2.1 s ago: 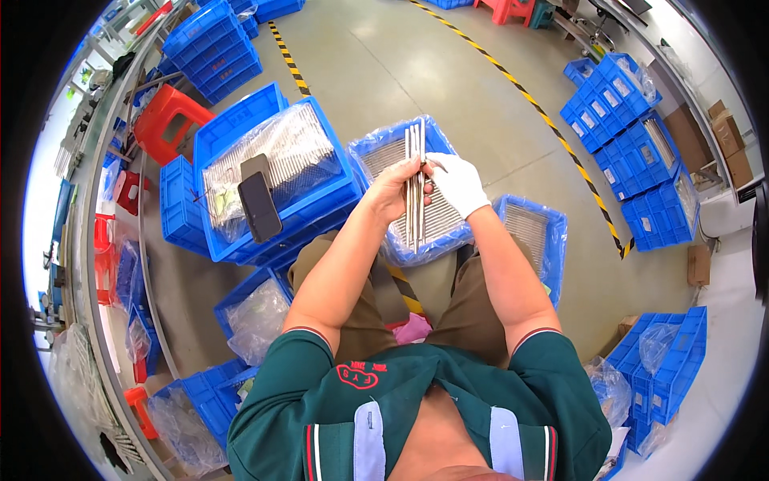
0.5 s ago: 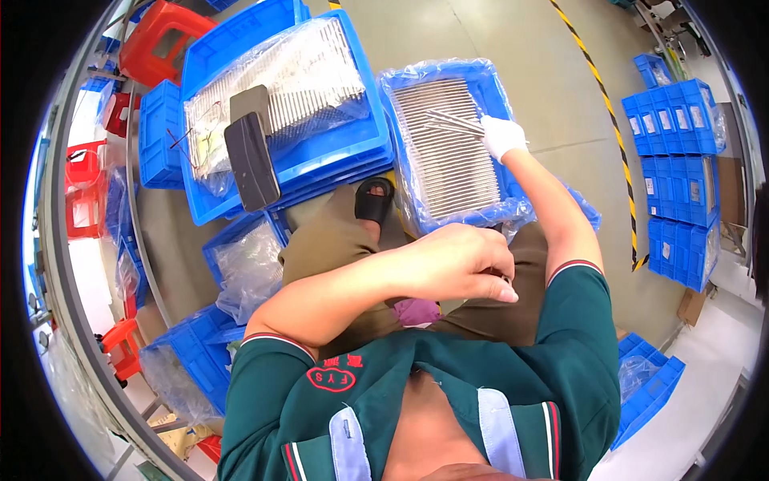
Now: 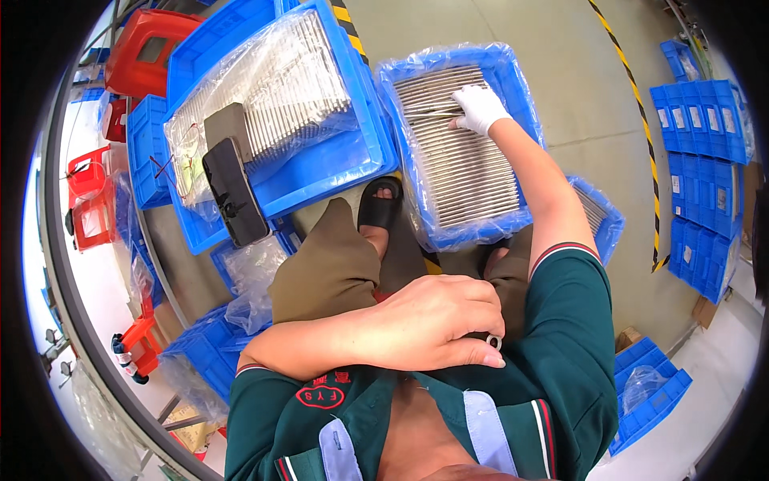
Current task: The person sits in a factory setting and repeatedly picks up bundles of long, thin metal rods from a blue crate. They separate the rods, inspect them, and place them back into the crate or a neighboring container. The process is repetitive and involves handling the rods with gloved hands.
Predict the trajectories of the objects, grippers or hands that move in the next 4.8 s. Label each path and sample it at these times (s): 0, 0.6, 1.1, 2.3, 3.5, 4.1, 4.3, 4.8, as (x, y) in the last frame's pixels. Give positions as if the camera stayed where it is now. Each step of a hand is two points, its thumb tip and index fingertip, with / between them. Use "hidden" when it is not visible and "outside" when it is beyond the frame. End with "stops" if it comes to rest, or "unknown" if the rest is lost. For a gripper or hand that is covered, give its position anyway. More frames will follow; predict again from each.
bundle of thin metal rods: hidden hidden hidden hidden (548, 250) (539, 256) (547, 255) (671, 247)
small metal ring gauge: (494, 343) (488, 338) (486, 333) hidden (519, 249) hidden hidden hidden
left hand: (496, 364)/(491, 339) (494, 359)/(487, 333) (492, 353)/(487, 328) (516, 297)/(509, 287) (526, 252)/(515, 250) (519, 252)/(511, 253) (518, 234)/(507, 238) (523, 179)/(516, 197)
right hand: (455, 122)/(459, 100) (446, 100)/(446, 100) (477, 88)/(486, 88) (584, 204)/(588, 201) (559, 265)/(558, 262) (535, 272)/(539, 273) (542, 265)/(539, 274) (641, 273)/(631, 273)

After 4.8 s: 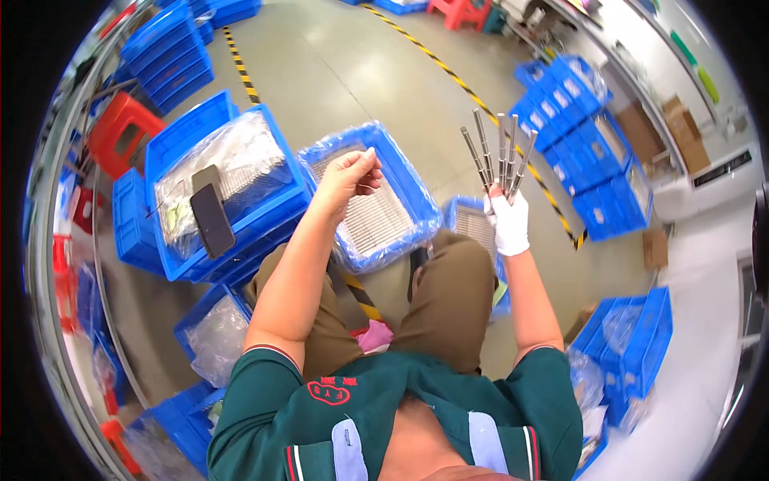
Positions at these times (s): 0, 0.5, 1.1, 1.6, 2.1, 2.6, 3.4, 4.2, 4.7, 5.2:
bundle of thin metal rods: (500, 159) (369, 146) (380, 136) (411, 119) (469, 119) (378, 133) (359, 157) (384, 143) (446, 131) (383, 177)
left hand: (370, 151)/(375, 168) (308, 130)/(327, 136) (368, 154)/(377, 164) (397, 183)/(400, 197) (414, 211)/(411, 231) (387, 185)/(393, 203) (317, 131)/(333, 140) (374, 157)/(376, 168) (413, 212)/(407, 227) (383, 177)/(392, 192)
right hand: (491, 187)/(488, 194) (380, 175)/(381, 181) (382, 166)/(383, 165) (398, 142)/(395, 149) (452, 122)/(449, 129) (371, 157)/(377, 164) (376, 182)/(375, 183) (392, 152)/(395, 158) (432, 124)/(430, 132) (378, 158)/(382, 165)

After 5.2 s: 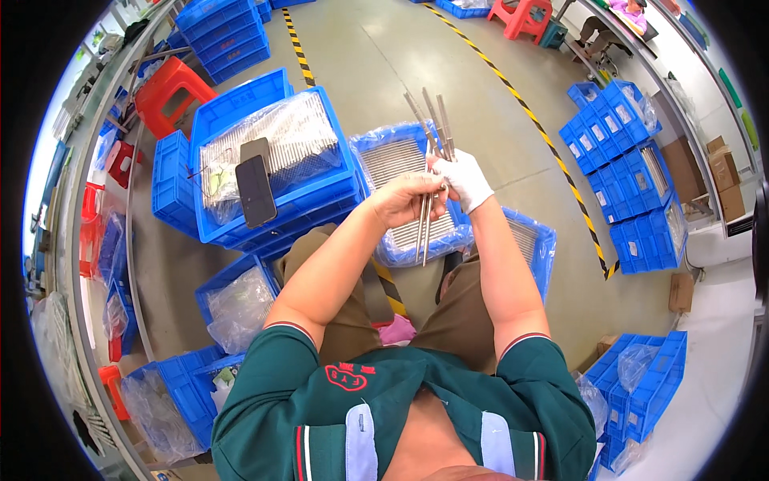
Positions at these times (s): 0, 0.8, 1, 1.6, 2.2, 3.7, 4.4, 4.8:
bundle of thin metal rods: (433, 174) (397, 157) (403, 158) (418, 165) (425, 212) (384, 170) (381, 167) (410, 179)
left hand: (433, 174)/(440, 189) (370, 121)/(382, 130) (389, 130)/(401, 141) (426, 154)/(433, 165) (447, 192)/(446, 206) (377, 128)/(387, 136) (375, 123)/(385, 134) (421, 154)/(428, 163)
right hand: (430, 155)/(432, 162) (433, 175)/(431, 176) (429, 173)/(427, 171) (432, 162)/(429, 161) (498, 128)/(494, 137) (431, 180)/(426, 171) (432, 179)/(427, 169) (429, 171)/(429, 158)

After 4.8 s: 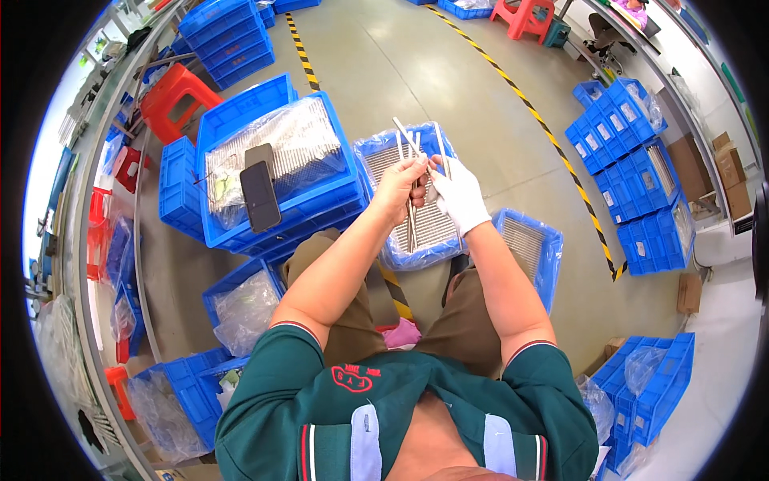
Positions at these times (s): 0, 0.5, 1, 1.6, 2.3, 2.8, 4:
bundle of thin metal rods: (413, 183) (416, 190) (422, 198) (426, 216) (405, 188) (368, 172) (420, 191)
left hand: (424, 158)/(431, 167) (425, 165)/(437, 171) (435, 181)/(435, 193) (440, 186)/(441, 204) (412, 153)/(420, 166) (350, 128)/(364, 139) (427, 163)/(431, 174)
right hand: (433, 175)/(433, 162) (431, 173)/(427, 171) (444, 154)/(439, 164) (497, 129)/(493, 138) (441, 156)/(437, 158) (429, 187)/(420, 177) (430, 169)/(433, 157)

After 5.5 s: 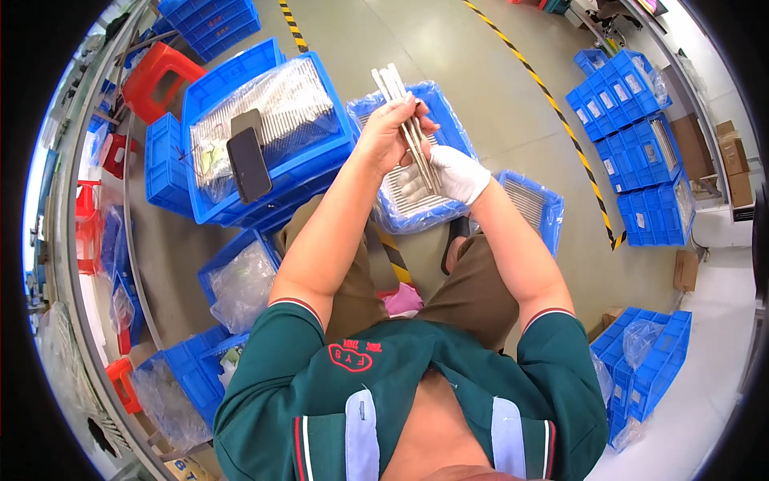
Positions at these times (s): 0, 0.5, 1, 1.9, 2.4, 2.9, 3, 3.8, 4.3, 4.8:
bundle of thin metal rods: (408, 129) (475, 101) (414, 128) (387, 118) (386, 116) (386, 116) (386, 116) hidden hidden hidden
small metal ring gauge: hidden hidden (463, 205) (440, 196) (435, 198) (438, 195) (444, 200) hidden hidden hidden
left hand: (411, 102)/(425, 114) (468, 172)/(461, 162) (468, 219)/(459, 202) (444, 205)/(438, 195) (438, 206)/(431, 196) (442, 204)/(435, 193) (451, 208)/(442, 199) (458, 191)/(452, 197) (451, 196)/(446, 201) (450, 195)/(444, 198)
right hand: (424, 139)/(409, 156) (464, 125)/(472, 136) (432, 134)/(439, 132) (403, 125)/(406, 118) (385, 125)/(390, 119) (403, 129)/(401, 121) (424, 125)/(423, 122) (535, 281)/(534, 278) (525, 237)/(524, 236) (515, 250)/(513, 248)

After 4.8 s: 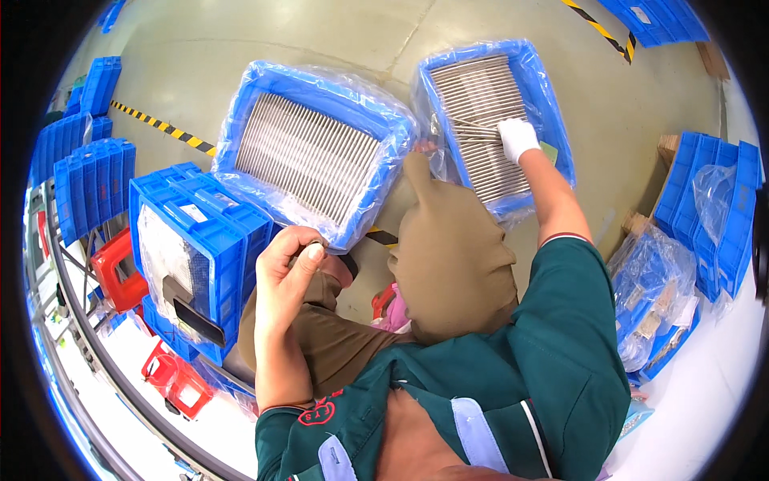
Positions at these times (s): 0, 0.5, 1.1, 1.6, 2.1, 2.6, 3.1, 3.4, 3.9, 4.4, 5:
bundle of thin metal rods: (481, 129) (485, 145) (407, 68) (185, 226) (178, 205) (174, 180) (171, 152) (169, 136) (164, 184) (181, 205) (195, 231)
left hand: (318, 246)/(321, 245) (312, 261)/(315, 257) (219, 239)/(246, 239) (153, 263)/(165, 249) (188, 242)/(207, 233) (199, 247)/(223, 246) (240, 242)/(266, 241) (247, 265)/(276, 273) (215, 281)/(248, 278) (159, 253)/(179, 248) (154, 257)/(166, 245)
right hand: (509, 138)/(506, 134) (493, 164)/(499, 161) (439, 117)/(453, 114) (231, 228)/(248, 227) (223, 218)/(229, 200) (214, 190)/(225, 178) (197, 186)/(219, 181) (201, 156)/(218, 153) (202, 195)/(225, 188) (218, 219)/(246, 208) (236, 240)/(243, 225)

